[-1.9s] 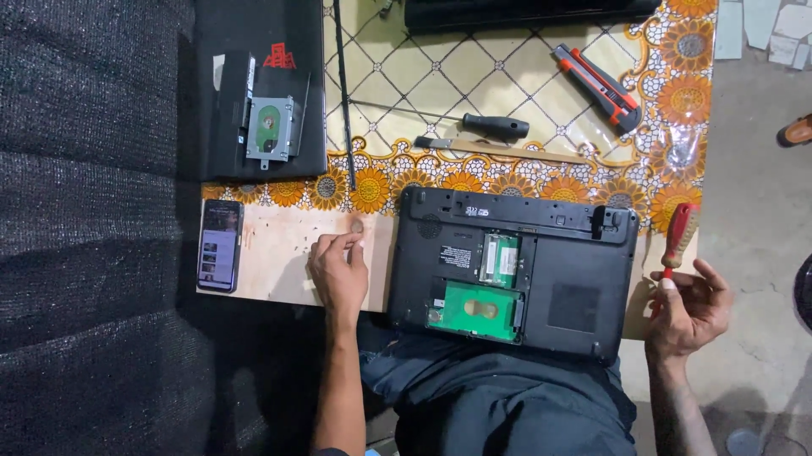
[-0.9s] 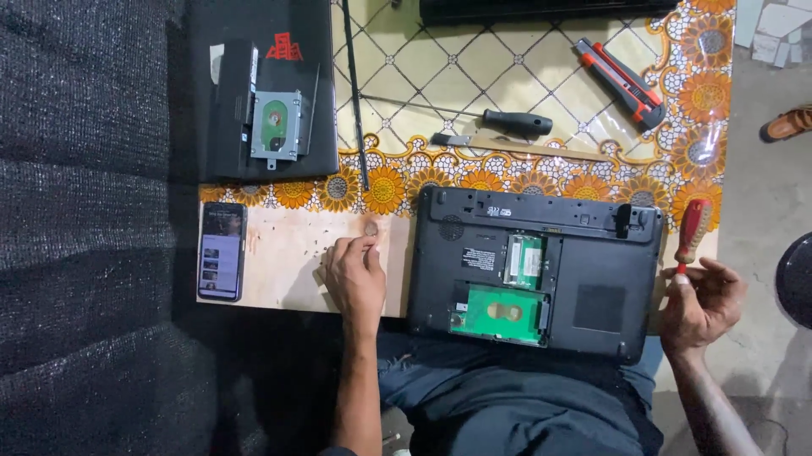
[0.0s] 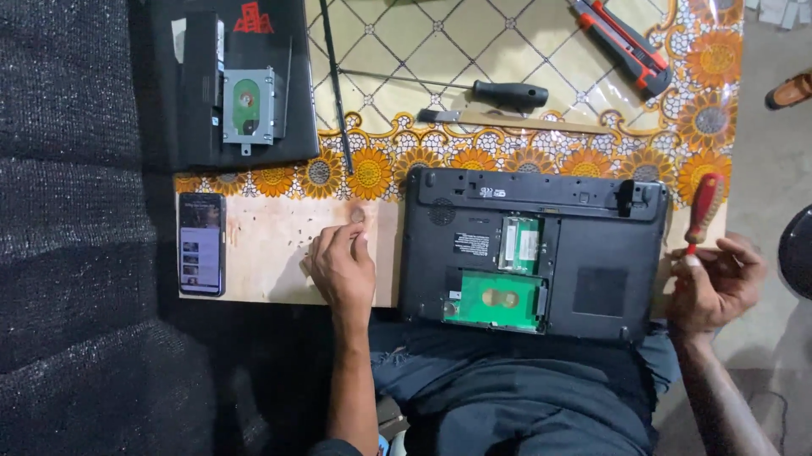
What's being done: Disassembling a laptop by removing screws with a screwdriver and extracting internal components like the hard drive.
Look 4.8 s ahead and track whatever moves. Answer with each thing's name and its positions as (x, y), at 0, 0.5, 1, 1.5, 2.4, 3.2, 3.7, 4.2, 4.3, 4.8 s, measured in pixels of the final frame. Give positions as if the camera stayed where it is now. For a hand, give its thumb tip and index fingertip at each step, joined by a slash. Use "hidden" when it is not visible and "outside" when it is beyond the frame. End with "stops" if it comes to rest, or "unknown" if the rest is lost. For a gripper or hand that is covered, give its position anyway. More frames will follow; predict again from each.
red and tan screwdriver: (695, 234) (722, 224) (635, 225) (629, 226) (630, 236) (626, 235) (629, 234) (610, 62) (593, 62) (574, 60)
left hand: (359, 240)/(361, 229) (358, 238)/(360, 226) (383, 251)/(392, 236) (379, 252)/(390, 236) (382, 255)/(391, 240) (384, 256)/(390, 241) (387, 257)/(394, 241) (391, 259)/(393, 242) stops
right hand: (691, 256)/(723, 248) (720, 254)/(751, 241) (623, 265)/(653, 225) (617, 265)/(645, 235) (611, 264)/(652, 238) (607, 265)/(643, 233) (607, 265)/(642, 233) (620, 90)/(609, 56) (603, 85)/(592, 51) (577, 73)/(574, 56)

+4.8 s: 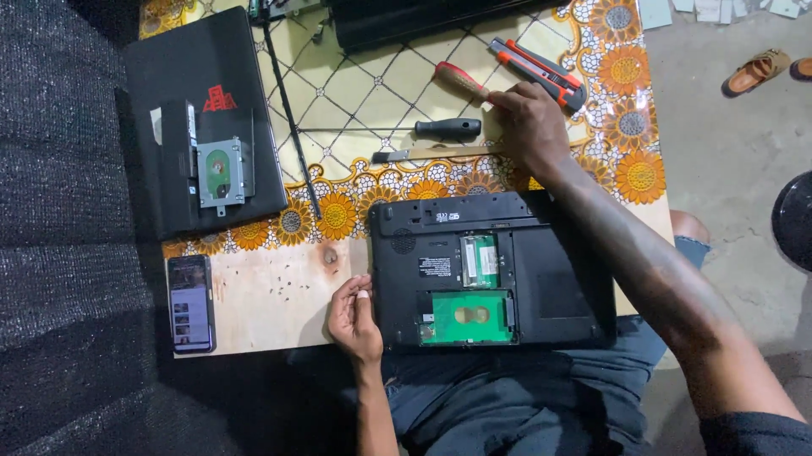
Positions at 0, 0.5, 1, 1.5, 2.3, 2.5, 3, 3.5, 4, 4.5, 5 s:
red and tan screwdriver: (487, 95) (519, 131) stops
left hand: (361, 292)/(358, 277) (381, 296)/(367, 277) (420, 330)/(368, 302) (417, 327)/(372, 300) (429, 368)/(402, 357) (459, 356)/(445, 343) (465, 358)/(446, 338) (457, 354)/(447, 340) (451, 349)/(445, 343) (457, 323)/(447, 330) (453, 337)/(451, 337)
right hand: (496, 104)/(491, 91) (597, 173)/(614, 150) (573, 334)/(612, 293) (559, 351)/(617, 291) (492, 347)/(486, 336) (493, 349)/(492, 344) (492, 354)/(490, 340) (490, 363)/(490, 340) (483, 354)/(483, 349) (474, 355)/(477, 332) (474, 357)/(473, 334)

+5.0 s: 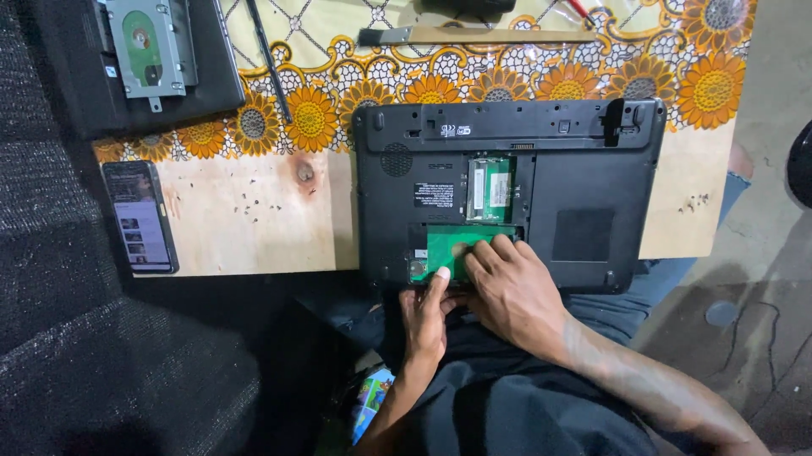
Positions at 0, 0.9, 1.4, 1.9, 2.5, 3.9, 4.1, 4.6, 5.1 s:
black laptop with open bottom bays: (505, 198) (507, 200) (509, 199) (509, 201) (508, 201) (462, 200) (464, 201) (484, 208) (506, 204)
silver optical drive: hidden hidden hidden hidden hidden hidden (641, 219) (693, 228) (636, 105)
left hand: (449, 271)/(448, 269) (439, 297)/(427, 299) (428, 300)/(424, 296) (393, 295)/(376, 289) (375, 281)/(360, 274) (403, 287)/(356, 279) (405, 287)/(359, 278) (411, 291)/(360, 279) (420, 284)/(365, 272)
right hand: (472, 296)/(475, 272) (489, 289)/(483, 287) (476, 300)/(469, 274) (475, 300)/(469, 277) (481, 298)/(482, 290) (663, 269)/(648, 241) (667, 267)/(665, 244) (753, 264)/(750, 247) (709, 151)/(726, 131)

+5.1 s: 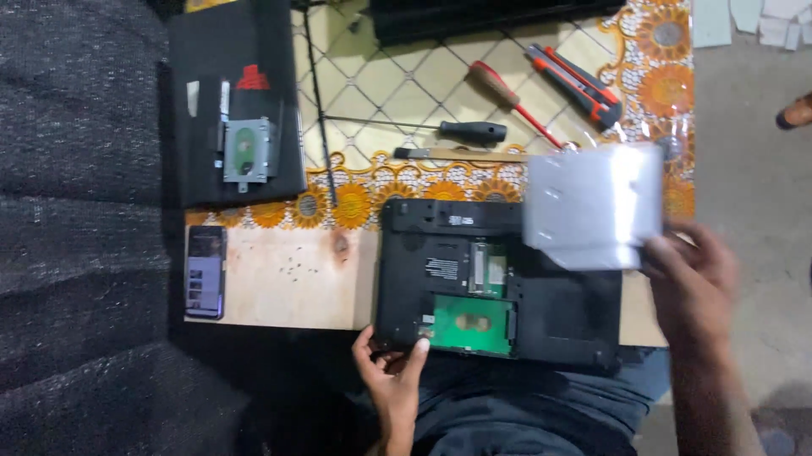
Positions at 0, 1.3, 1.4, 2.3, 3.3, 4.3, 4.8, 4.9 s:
silver optical drive: (594, 206) (249, 41) stops
left hand: (422, 344)/(376, 330) (420, 341)/(373, 325) (417, 341)/(372, 324) (422, 333)/(371, 317) (428, 333)/(375, 309) (418, 337)/(368, 308) (425, 336)/(382, 313) (425, 335)/(389, 317)
right hand: (650, 243)/(661, 229) (319, 98)/(298, 90) (363, 148)/(353, 133) (564, 297)/(635, 272) (560, 298)/(622, 289) stops

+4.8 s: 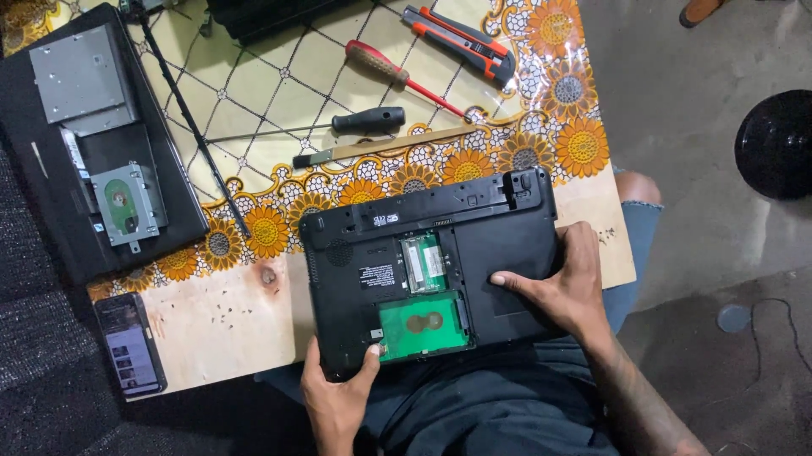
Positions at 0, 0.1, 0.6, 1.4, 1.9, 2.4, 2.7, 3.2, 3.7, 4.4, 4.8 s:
left hand: (375, 350)/(328, 336) (374, 348)/(336, 338) (372, 348)/(317, 334) (374, 349)/(329, 348) (343, 363)/(324, 346) (345, 360)/(322, 349) (344, 360)/(322, 347) (336, 363)/(323, 352) (332, 370)/(324, 366) (320, 380)/(288, 346) (347, 357)/(289, 341)
right hand: (498, 274)/(552, 250) (498, 274)/(552, 252) (496, 273)/(552, 251) (498, 275)/(561, 251) (497, 279)/(549, 246) (510, 283)/(553, 231) (517, 292)/(551, 245) (558, 316)/(578, 295) (577, 320)/(580, 301) (599, 341)/(600, 281) (590, 321)/(619, 263)

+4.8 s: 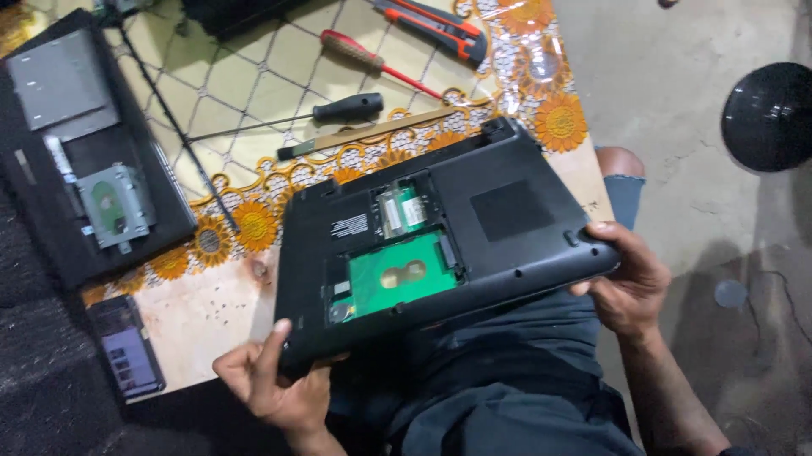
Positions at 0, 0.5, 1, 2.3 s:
black laptop with open bottom bays: (428, 241) (425, 233) (415, 228) (408, 233)
left hand: (340, 340)/(280, 327) (317, 325)/(294, 312) (315, 336)/(274, 299) (314, 335)/(270, 298)
right hand: (575, 290)/(600, 232) (584, 279)/(594, 217) (570, 259)/(590, 198) (448, 286)/(450, 243)

